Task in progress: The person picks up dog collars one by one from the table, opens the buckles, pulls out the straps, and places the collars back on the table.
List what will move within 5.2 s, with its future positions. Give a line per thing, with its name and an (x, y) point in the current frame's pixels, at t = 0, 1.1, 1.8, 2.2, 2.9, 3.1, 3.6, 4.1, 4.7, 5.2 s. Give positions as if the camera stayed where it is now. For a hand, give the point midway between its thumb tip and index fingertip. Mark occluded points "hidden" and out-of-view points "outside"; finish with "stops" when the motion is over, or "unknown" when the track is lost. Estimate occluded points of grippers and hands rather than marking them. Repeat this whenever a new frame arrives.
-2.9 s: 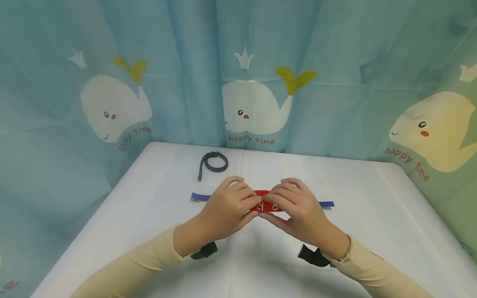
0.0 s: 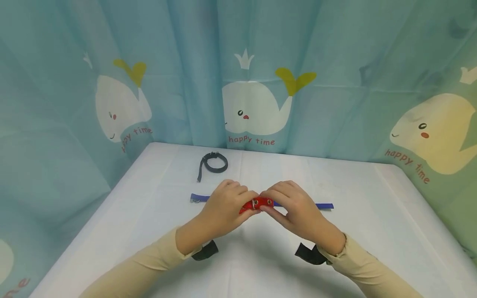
red dog collar: (258, 204) (261, 207) (240, 211) (256, 203) (255, 198) (256, 196) (258, 198) stops
left hand: (258, 206) (254, 211) (253, 197) (253, 189) (252, 201) (251, 198) (253, 200) (257, 205) stops
right hand: (260, 202) (262, 208) (258, 211) (252, 214) (262, 198) (264, 197) (266, 200) (262, 202) (265, 201) (268, 202)

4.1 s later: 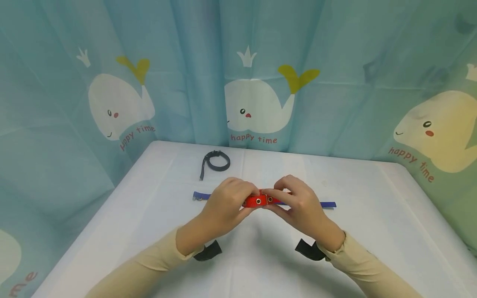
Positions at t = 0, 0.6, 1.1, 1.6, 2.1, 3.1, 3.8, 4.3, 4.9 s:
red dog collar: (262, 199) (263, 197) (261, 198) (268, 200) (268, 205) (264, 211) (262, 209) (260, 207) (264, 206)
left hand: (259, 204) (261, 203) (260, 205) (262, 217) (257, 231) (257, 214) (261, 210) stops
right hand: (264, 200) (267, 200) (270, 200) (271, 206) (272, 212) (271, 215) (265, 211) (268, 208) (274, 205)

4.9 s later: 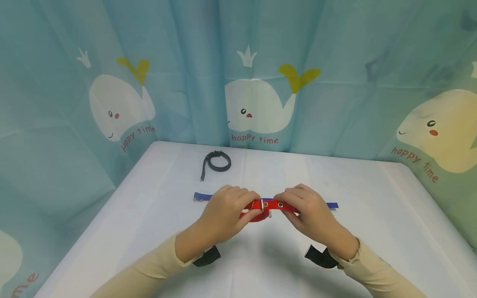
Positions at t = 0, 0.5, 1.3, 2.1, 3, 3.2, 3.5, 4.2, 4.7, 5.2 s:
right hand: (275, 206) (273, 205) (269, 210) (271, 209) (269, 206) (269, 206) (266, 209) (269, 210) (267, 211) (264, 210)

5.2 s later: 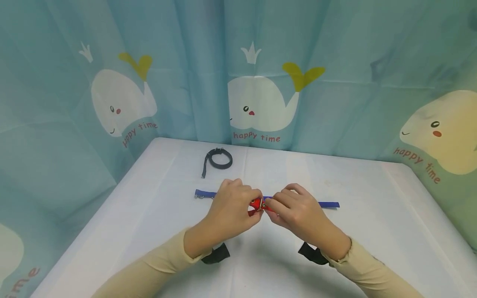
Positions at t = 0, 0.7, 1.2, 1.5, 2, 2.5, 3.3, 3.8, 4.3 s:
red dog collar: (258, 206) (267, 207) (271, 199) (273, 195) (272, 200) (267, 205) (267, 205) (269, 201) (265, 204)
left hand: (261, 208) (270, 206) (274, 202) (272, 193) (268, 196) (264, 201) (263, 203) (255, 205) (262, 205)
right hand: (266, 208) (271, 198) (275, 195) (277, 192) (276, 197) (274, 201) (271, 205) (276, 202) (267, 206)

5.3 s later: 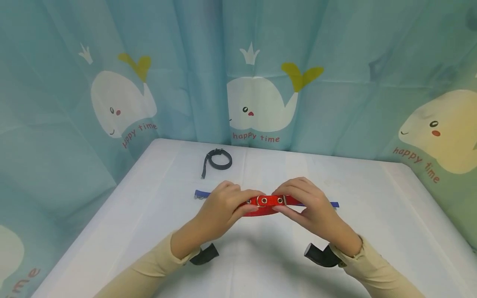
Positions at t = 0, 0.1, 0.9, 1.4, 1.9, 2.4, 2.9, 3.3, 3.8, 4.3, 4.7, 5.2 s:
red dog collar: (267, 204) (267, 204) (264, 203) (264, 204) (268, 201) (267, 206) (266, 200) (266, 204) (268, 204) (266, 211) (267, 216) (274, 216)
right hand: (274, 204) (274, 204) (269, 203) (269, 205) (270, 204) (273, 205) (279, 200) (271, 203) (271, 206) (268, 208) stops

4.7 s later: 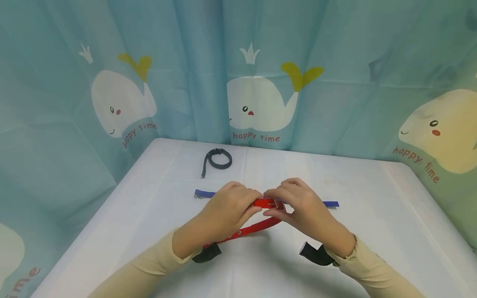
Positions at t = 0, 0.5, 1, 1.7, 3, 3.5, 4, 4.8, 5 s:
red dog collar: (267, 215) (274, 215) (262, 198) (261, 214) stops
left hand: (262, 207) (257, 201) (213, 196) (201, 208) (213, 217) (201, 190) (199, 157) (213, 166) (216, 168)
right hand: (264, 206) (267, 205) (293, 205) (313, 216) (314, 217) (284, 190) (235, 162) (233, 169) (237, 172)

